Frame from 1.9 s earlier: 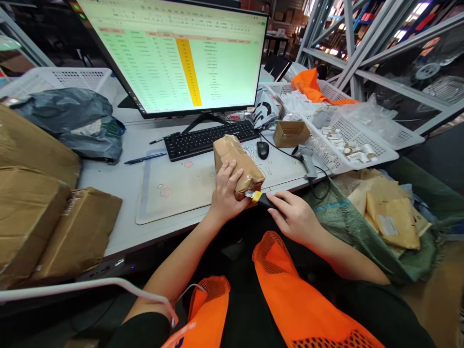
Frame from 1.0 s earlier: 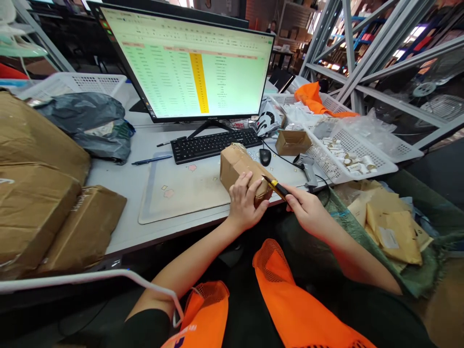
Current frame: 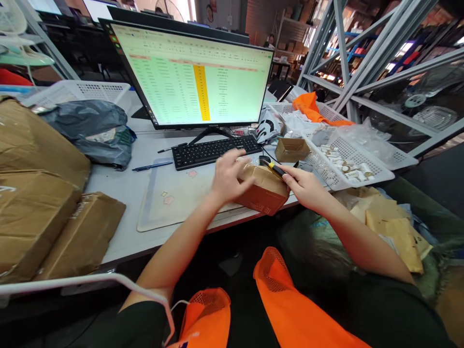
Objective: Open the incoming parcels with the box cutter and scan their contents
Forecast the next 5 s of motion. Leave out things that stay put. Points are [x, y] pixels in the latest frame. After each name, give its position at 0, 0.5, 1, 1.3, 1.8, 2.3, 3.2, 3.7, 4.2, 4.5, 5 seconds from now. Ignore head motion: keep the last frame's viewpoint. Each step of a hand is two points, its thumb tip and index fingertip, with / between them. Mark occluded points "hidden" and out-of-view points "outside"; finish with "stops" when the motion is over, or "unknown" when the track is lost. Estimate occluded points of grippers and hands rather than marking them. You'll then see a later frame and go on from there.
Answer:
brown taped cardboard box: [261, 188] [261, 188] [265, 189] [267, 190] [266, 189] [252, 187] [219, 193] [220, 192] [229, 193] [223, 192] [222, 201]
black and yellow box cutter: [278, 170] [271, 184] [271, 184] [298, 187] [325, 197] [306, 192] [271, 183] stops
white product box: hidden hidden hidden hidden hidden hidden hidden [223, 184] [223, 184] [211, 189] [218, 196]
left hand: [262, 182]/[259, 166] [250, 178]/[243, 163] unknown
right hand: [282, 172]/[273, 165] [278, 190]/[269, 179] [278, 191]/[272, 180] [304, 192]/[298, 181] [327, 202]/[326, 194] [274, 176]/[269, 179] [225, 186]/[217, 174] [241, 196]/[240, 195] [245, 205]/[236, 203] [226, 177]/[238, 168] [248, 173]/[257, 188]

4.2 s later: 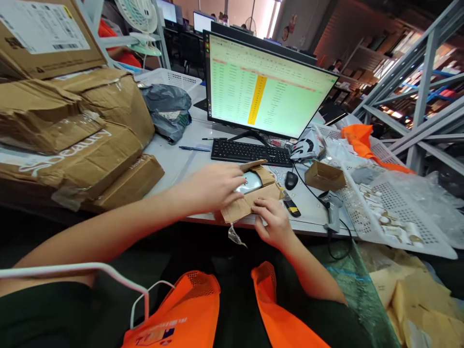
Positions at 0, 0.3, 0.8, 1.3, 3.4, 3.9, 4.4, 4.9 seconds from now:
brown taped cardboard box: [250, 196] [244, 193] [241, 200] [228, 202] hidden hidden hidden hidden
white product box: [250, 182] [237, 185] [241, 195] [245, 194] hidden hidden [199, 189] [219, 200]
left hand: [240, 186]/[240, 180] [231, 203]/[218, 204] [228, 204]/[211, 206] [226, 200]/[251, 182] unknown
right hand: [260, 213]/[253, 208] [252, 181]/[265, 176] [273, 185]/[277, 202] [264, 204]/[253, 191] unknown

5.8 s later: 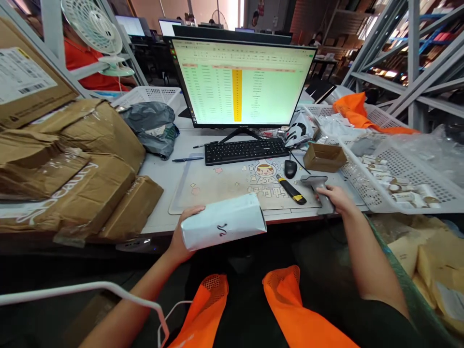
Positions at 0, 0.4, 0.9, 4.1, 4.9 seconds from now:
white product box: [223, 222] [262, 223] [307, 227] [253, 175] [241, 185]
left hand: [210, 237]/[201, 213] [247, 230]/[239, 205] unknown
right hand: [315, 189]/[318, 190] [294, 241]/[295, 206] [335, 242]/[330, 231] unknown

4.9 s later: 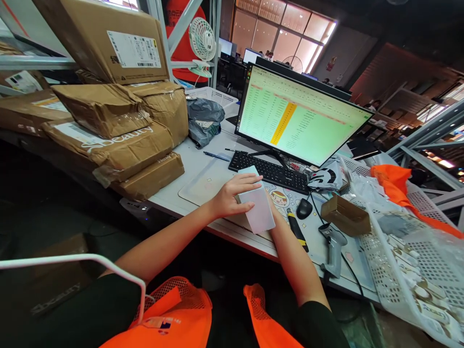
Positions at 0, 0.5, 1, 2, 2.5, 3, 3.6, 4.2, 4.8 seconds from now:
white product box: [255, 201] [236, 192] [231, 190] hidden hidden hidden hidden hidden hidden
gray handheld barcode scanner: [334, 247] [334, 247] [334, 247] [332, 241] [332, 239] [340, 256] [322, 266] [343, 239] [340, 249]
small crumpled brown parcel with label: [102, 109] [102, 109] [102, 109] [102, 109] [84, 82] [221, 178] [219, 187] [213, 195] [213, 193]
left hand: [255, 205]/[265, 185] [220, 187]/[222, 179] [206, 180]/[208, 179] outside [38, 56]/[83, 76] [205, 176]/[223, 179] [205, 185]/[213, 182] [202, 202]/[203, 182] [201, 200]/[202, 181]

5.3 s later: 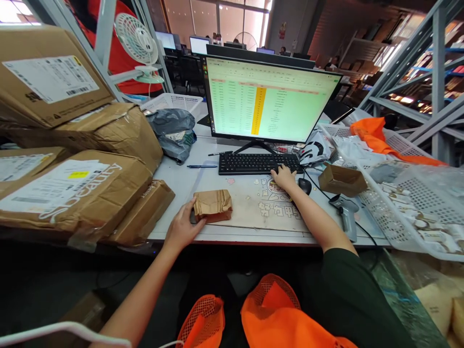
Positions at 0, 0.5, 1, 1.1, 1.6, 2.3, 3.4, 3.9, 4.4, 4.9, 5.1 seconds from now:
black and yellow box cutter: [304, 213] [304, 213] [304, 213] [304, 213] [304, 213] [304, 213] [300, 212] [254, 231] [251, 228] [266, 227] [259, 229]
gray handheld barcode scanner: [347, 214] [347, 214] [349, 210] [353, 222] [303, 228] [350, 216] stops
small crumpled brown parcel with label: [212, 205] [200, 203] [221, 189] [220, 190] [226, 194] [212, 209] [228, 208] [229, 207] [229, 207] [235, 209] [237, 207]
left hand: [204, 216]/[195, 198] [191, 211]/[180, 200] [210, 193]/[222, 189] [210, 194]/[221, 189] [215, 197]/[221, 191] [204, 208]/[202, 193] [236, 218]/[226, 201] [235, 224]/[228, 203] [236, 223]/[228, 205] [242, 229]/[232, 208] [240, 225]/[234, 209]
right hand: [272, 170]/[277, 168] [291, 178]/[294, 173] [338, 216]/[345, 215] [335, 221]/[337, 220] [292, 239]/[292, 230] [297, 181]/[297, 177] [299, 217]/[297, 206] [259, 235]/[253, 224] [257, 232]/[252, 222] [274, 229]/[268, 220] [264, 235]/[258, 225]

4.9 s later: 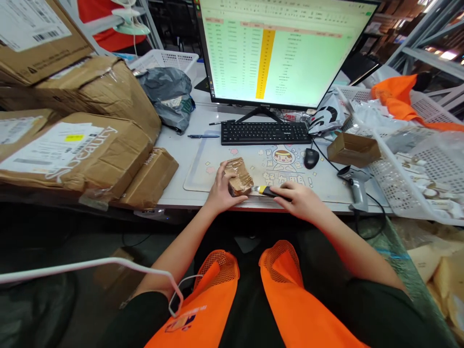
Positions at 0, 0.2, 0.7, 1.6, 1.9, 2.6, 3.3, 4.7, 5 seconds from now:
black and yellow box cutter: [269, 191] [263, 194] [272, 185] [261, 199] [259, 207] [279, 195] [270, 202] [298, 180] [298, 180]
small crumpled brown parcel with label: [239, 178] [240, 176] [241, 175] [234, 184] [243, 187] [244, 185] [258, 192] [254, 186] [252, 186]
left hand: [245, 196]/[235, 176] [244, 193]/[237, 177] [248, 191]/[238, 177] [224, 183]/[229, 174] [246, 207]/[236, 182] [246, 200]/[238, 182] [252, 201]/[251, 177] [249, 188]/[245, 193] [248, 184]/[245, 193]
right hand: [277, 195]/[271, 187] [267, 200]/[261, 192] [274, 191]/[269, 183] [268, 205]/[262, 196] [266, 215]/[261, 205] [281, 204]/[278, 196] [279, 205]/[273, 197] [253, 193]/[253, 191] [251, 194]/[254, 193]

